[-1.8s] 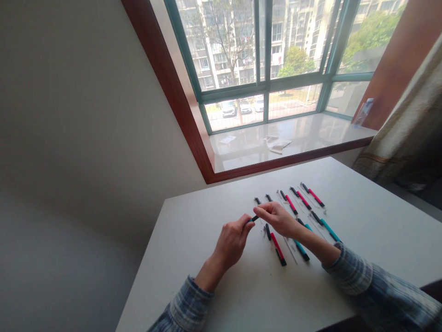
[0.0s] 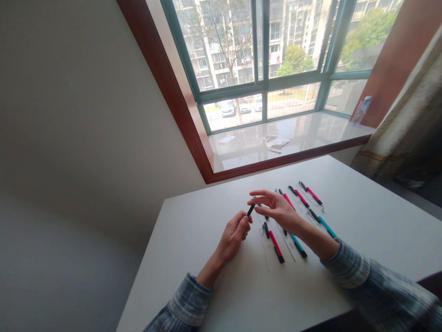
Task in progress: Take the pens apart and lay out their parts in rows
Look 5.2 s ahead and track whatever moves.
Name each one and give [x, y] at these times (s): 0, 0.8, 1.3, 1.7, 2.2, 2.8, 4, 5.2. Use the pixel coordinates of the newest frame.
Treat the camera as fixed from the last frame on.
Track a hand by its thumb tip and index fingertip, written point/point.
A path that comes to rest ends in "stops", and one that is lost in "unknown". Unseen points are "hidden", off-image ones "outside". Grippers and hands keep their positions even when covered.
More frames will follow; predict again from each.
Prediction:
teal pen barrel: hidden [250, 217] [245, 219] [241, 221] [243, 227] [244, 230] [261, 238] [263, 237]
black grip section of teal pen: [251, 210] [257, 202] [280, 184] [308, 200] [341, 217] [333, 215] [338, 218] [338, 218]
thin ink refill: hidden [253, 212] [243, 209] [240, 206] [244, 205] [246, 207] [269, 234] [272, 231]
left hand: [248, 216]/[250, 225] [251, 218]/[255, 224] [245, 218]/[250, 219] [243, 216]/[247, 217] [245, 218]/[249, 219] [246, 220]/[250, 220] [266, 242]/[269, 242] [266, 242]/[269, 243]
right hand: [255, 210]/[250, 196] [261, 198]/[258, 188] [285, 179]/[283, 175] [337, 198]/[337, 193] [338, 214]/[336, 210] [339, 222]/[333, 214] [273, 236]/[270, 228] [332, 219]/[331, 218]

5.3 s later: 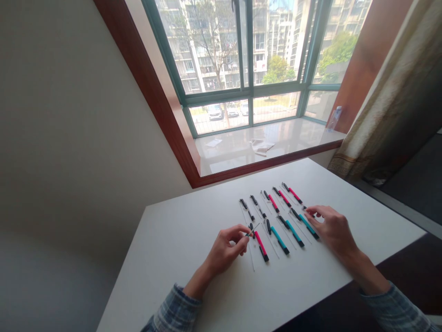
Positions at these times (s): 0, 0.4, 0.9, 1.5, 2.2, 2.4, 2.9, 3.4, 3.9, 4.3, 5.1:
teal pen barrel: [247, 234] [249, 234] [250, 234] [250, 234] hidden hidden hidden [249, 255] [252, 255] [253, 257] [254, 244]
thin ink refill: [256, 228] [256, 228] [257, 228] [255, 225] [261, 230] [259, 231] [293, 213] [323, 227] [323, 226] [323, 225] [323, 231]
left hand: [249, 238]/[252, 239] [250, 237]/[253, 238] [250, 238]/[253, 239] [250, 235]/[253, 236] [254, 238]/[256, 246] [253, 238]/[253, 247] [252, 236]/[256, 241] [256, 236]/[257, 235] [257, 236]/[255, 236] [256, 237]/[254, 237] [244, 228]/[240, 232]
right hand: [307, 214]/[307, 213] [306, 214]/[307, 214] [308, 213]/[309, 215] [299, 218]/[300, 218] [268, 222]/[266, 224] [265, 225]/[264, 224] [282, 224]/[279, 221] [325, 232]/[323, 230] [322, 230]/[321, 230] [323, 230]/[321, 229] [262, 265]/[262, 248]

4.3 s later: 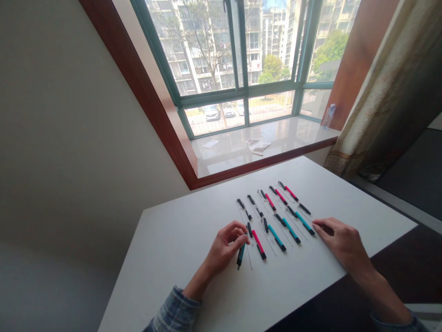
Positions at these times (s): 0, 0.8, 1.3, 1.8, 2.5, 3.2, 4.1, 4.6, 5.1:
teal pen barrel: [241, 254] [246, 240] [255, 232] [285, 217] [321, 214] [318, 220] [311, 219] stops
left hand: [249, 236]/[248, 236] [236, 227]/[233, 232] [244, 235]/[242, 234] [244, 234]/[243, 233] [246, 231]/[243, 232] [245, 233]/[244, 233] [249, 250]/[249, 253] [246, 238]/[242, 240] [246, 237]/[241, 241]
right hand: [314, 226]/[313, 226] [254, 262]/[255, 246] [264, 235]/[261, 230] [294, 224]/[296, 218] [329, 220]/[330, 221] [326, 223]/[326, 223] [250, 254]/[249, 256] [298, 224]/[299, 223] [313, 219]/[316, 223]

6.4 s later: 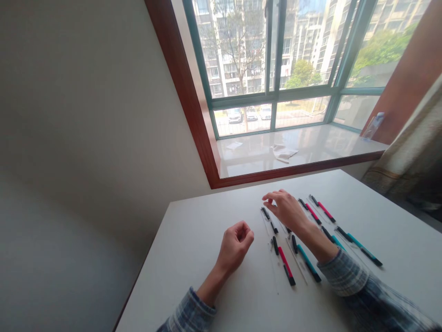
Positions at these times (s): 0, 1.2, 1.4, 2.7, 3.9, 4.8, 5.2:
black grip section of white pen: [265, 213] [265, 212] [267, 205] [244, 223] stops
small silver pen tip: [261, 209] [261, 209] [261, 209] [262, 210] [256, 217] stops
left hand: [254, 232]/[248, 241] [257, 231]/[249, 239] [257, 228]/[250, 235] [249, 226]/[248, 218] [251, 223]/[251, 220] stops
right hand: [266, 203]/[263, 202] [266, 208]/[262, 201] [267, 203]/[264, 196] [263, 206]/[262, 207] [259, 216]/[255, 214] [258, 217]/[257, 220] [258, 219]/[255, 218]

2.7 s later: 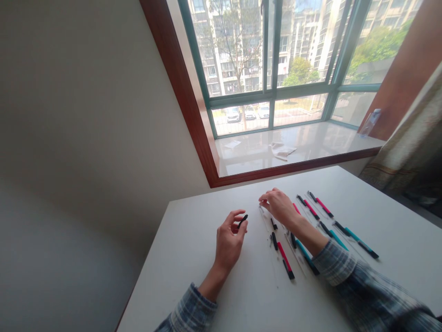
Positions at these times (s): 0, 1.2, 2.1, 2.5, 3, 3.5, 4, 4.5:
small silver pen tip: [260, 206] [253, 211] [253, 215] [253, 215] [253, 215] [254, 216] [254, 217] [252, 223]
right hand: [261, 202]/[260, 203] [257, 210]/[253, 209] [255, 212]/[255, 215] [255, 214]/[253, 213] [255, 217]/[254, 214] [255, 217]/[257, 218] [255, 217]/[259, 221] [268, 204]/[268, 203]

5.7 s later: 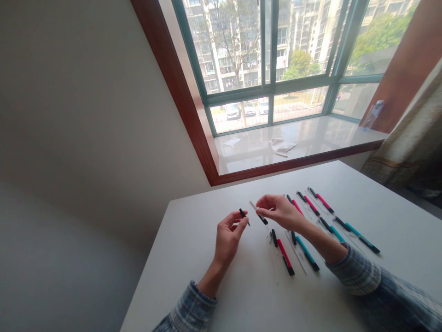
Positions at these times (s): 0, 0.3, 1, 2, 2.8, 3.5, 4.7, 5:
white pen barrel with black end: [259, 214] [255, 221] [248, 223] [243, 229] [247, 229] stops
right hand: [256, 210]/[257, 209] [250, 218]/[253, 218] [252, 213]/[252, 214] [264, 211]/[261, 212] [267, 211]/[265, 213] [269, 226]/[267, 230] [261, 203]/[258, 206] [254, 213]/[254, 210]

